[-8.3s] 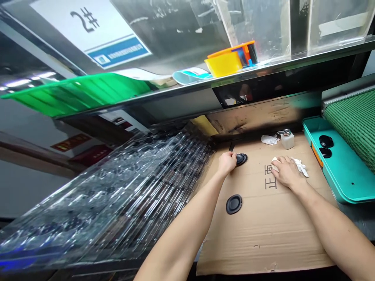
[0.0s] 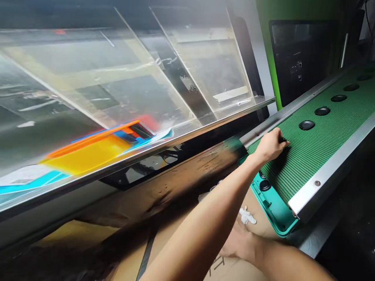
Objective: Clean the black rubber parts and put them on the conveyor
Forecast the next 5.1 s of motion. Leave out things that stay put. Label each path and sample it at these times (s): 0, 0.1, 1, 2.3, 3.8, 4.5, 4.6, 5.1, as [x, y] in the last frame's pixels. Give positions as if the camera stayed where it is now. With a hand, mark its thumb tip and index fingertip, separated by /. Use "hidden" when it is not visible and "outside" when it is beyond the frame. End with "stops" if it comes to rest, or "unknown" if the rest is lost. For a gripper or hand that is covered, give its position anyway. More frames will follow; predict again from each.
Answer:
black rubber part: [282, 140] [266, 149] [201, 238] [203, 233] [190, 246] [210, 248] [211, 249] [210, 253]
cream half-round sponge: hidden hidden [156, 256] outside [160, 278] stops
small white cloth: [247, 216] [247, 216] [247, 216] [247, 216] [236, 203] [209, 238] stops
left hand: [291, 144]/[283, 140] [276, 149]/[263, 151] [197, 235]/[202, 226] [196, 232]/[205, 224] [182, 243]/[195, 231] [199, 234]/[214, 237] [201, 234]/[216, 238] [204, 232]/[219, 247]

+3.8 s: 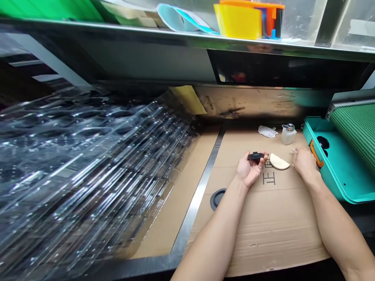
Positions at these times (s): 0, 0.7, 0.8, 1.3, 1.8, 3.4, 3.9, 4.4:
black rubber part: [255, 157] [270, 168] [270, 169] [273, 171] [268, 160] [227, 196] hidden hidden
black rubber part: outside outside outside outside outside outside [365, 131] [312, 136]
cream half-round sponge: [279, 162] [279, 162] [279, 162] [279, 162] [279, 162] [290, 167] hidden hidden
small white cloth: [295, 152] [273, 162] [271, 162] [273, 161] [294, 153] [297, 164] stops
left hand: [251, 151]/[263, 150] [265, 154]/[275, 164] [266, 155]/[276, 165] [272, 155]/[279, 172] [276, 159]/[265, 147] [236, 194]/[227, 181] outside [337, 133]/[332, 126]
right hand: [295, 152]/[294, 154] [273, 162]/[273, 166] [274, 162]/[274, 167] [277, 165]/[277, 171] [290, 149]/[288, 152] [267, 169]/[269, 164] unknown

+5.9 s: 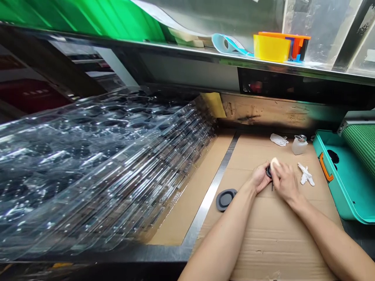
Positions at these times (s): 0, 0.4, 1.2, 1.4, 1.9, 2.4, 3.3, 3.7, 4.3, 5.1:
black rubber part: [270, 171] [270, 168] [270, 165] [273, 168] [274, 171] [275, 171] [275, 170] [277, 174] [278, 177] [280, 179]
cream half-round sponge: [274, 163] [276, 161] [287, 163] stops
small white cloth: [306, 174] [306, 174] [301, 163] [290, 163] [283, 169] [308, 138] [289, 149] [279, 168] stops
left hand: [270, 160]/[277, 162] [268, 160]/[276, 161] [266, 157]/[271, 154] [270, 157]/[276, 159] [275, 158]/[283, 164] [273, 162]/[281, 167] [268, 156]/[278, 165] [273, 158]/[280, 175] [277, 162]/[283, 178] [278, 164]/[282, 180]
right hand: [274, 171]/[271, 164] [275, 171]/[272, 165] [301, 163]/[298, 163] [289, 164]/[286, 161] [281, 169]/[280, 167] [307, 140]/[306, 140] [290, 149]/[289, 151] [281, 170]/[279, 170] [282, 172]/[281, 173] [282, 171]/[282, 175]

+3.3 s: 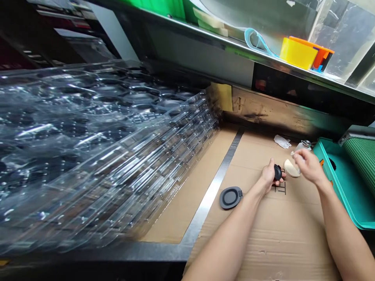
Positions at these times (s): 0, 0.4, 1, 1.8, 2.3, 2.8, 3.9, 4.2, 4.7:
black rubber part: [277, 173] [280, 176] [281, 179] [283, 182] [282, 180] [276, 173] [278, 170] [276, 170] [271, 168]
small white cloth: [296, 154] [284, 171] [286, 172] [286, 172] [287, 172] [293, 175] hidden hidden [316, 178]
left hand: [272, 158]/[281, 168] [278, 161]/[283, 178] [282, 165]/[286, 181] [283, 167]/[285, 183] [280, 165]/[284, 179] [271, 164]/[280, 167] [274, 165]/[283, 165] [272, 164]/[280, 163] [265, 160]/[274, 161]
right hand: [296, 154]/[295, 155] [284, 173]/[282, 173] [284, 175]/[283, 176] [285, 174]/[284, 178] [285, 175]/[283, 178] [286, 171]/[284, 170] [282, 176]/[279, 177] [280, 175]/[275, 176] [289, 171]/[290, 168]

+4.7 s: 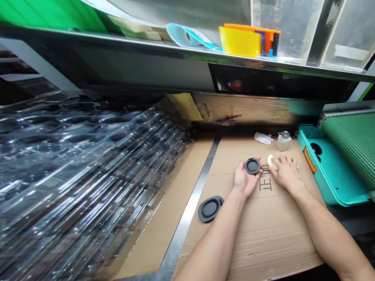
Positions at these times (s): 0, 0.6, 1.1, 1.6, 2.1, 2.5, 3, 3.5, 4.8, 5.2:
black rubber part: [253, 166] [257, 164] [256, 164] [261, 165] [257, 166] [256, 167] [262, 166] [252, 160] hidden hidden
black rubber part: hidden hidden hidden hidden hidden hidden hidden hidden [369, 124] [251, 161]
cream half-round sponge: [271, 162] [265, 160] [268, 163] [271, 161] [265, 166] [272, 159] [273, 161] [274, 163] hidden [282, 170]
left hand: [244, 159]/[253, 158] [252, 160]/[260, 157] [250, 159]/[259, 155] [256, 160]/[264, 157] [253, 161]/[261, 159] [250, 161]/[258, 158] [271, 170]/[254, 149] [260, 159]/[255, 157] outside/[370, 119] [241, 148]/[257, 150]
right hand: [273, 164]/[274, 161] [259, 173]/[256, 167] [265, 171]/[265, 158] [266, 165]/[266, 160] [263, 166]/[267, 161] [268, 162]/[272, 158] [271, 163]/[274, 160] [271, 163]/[273, 159] [270, 169]/[268, 167] [264, 170]/[268, 167]

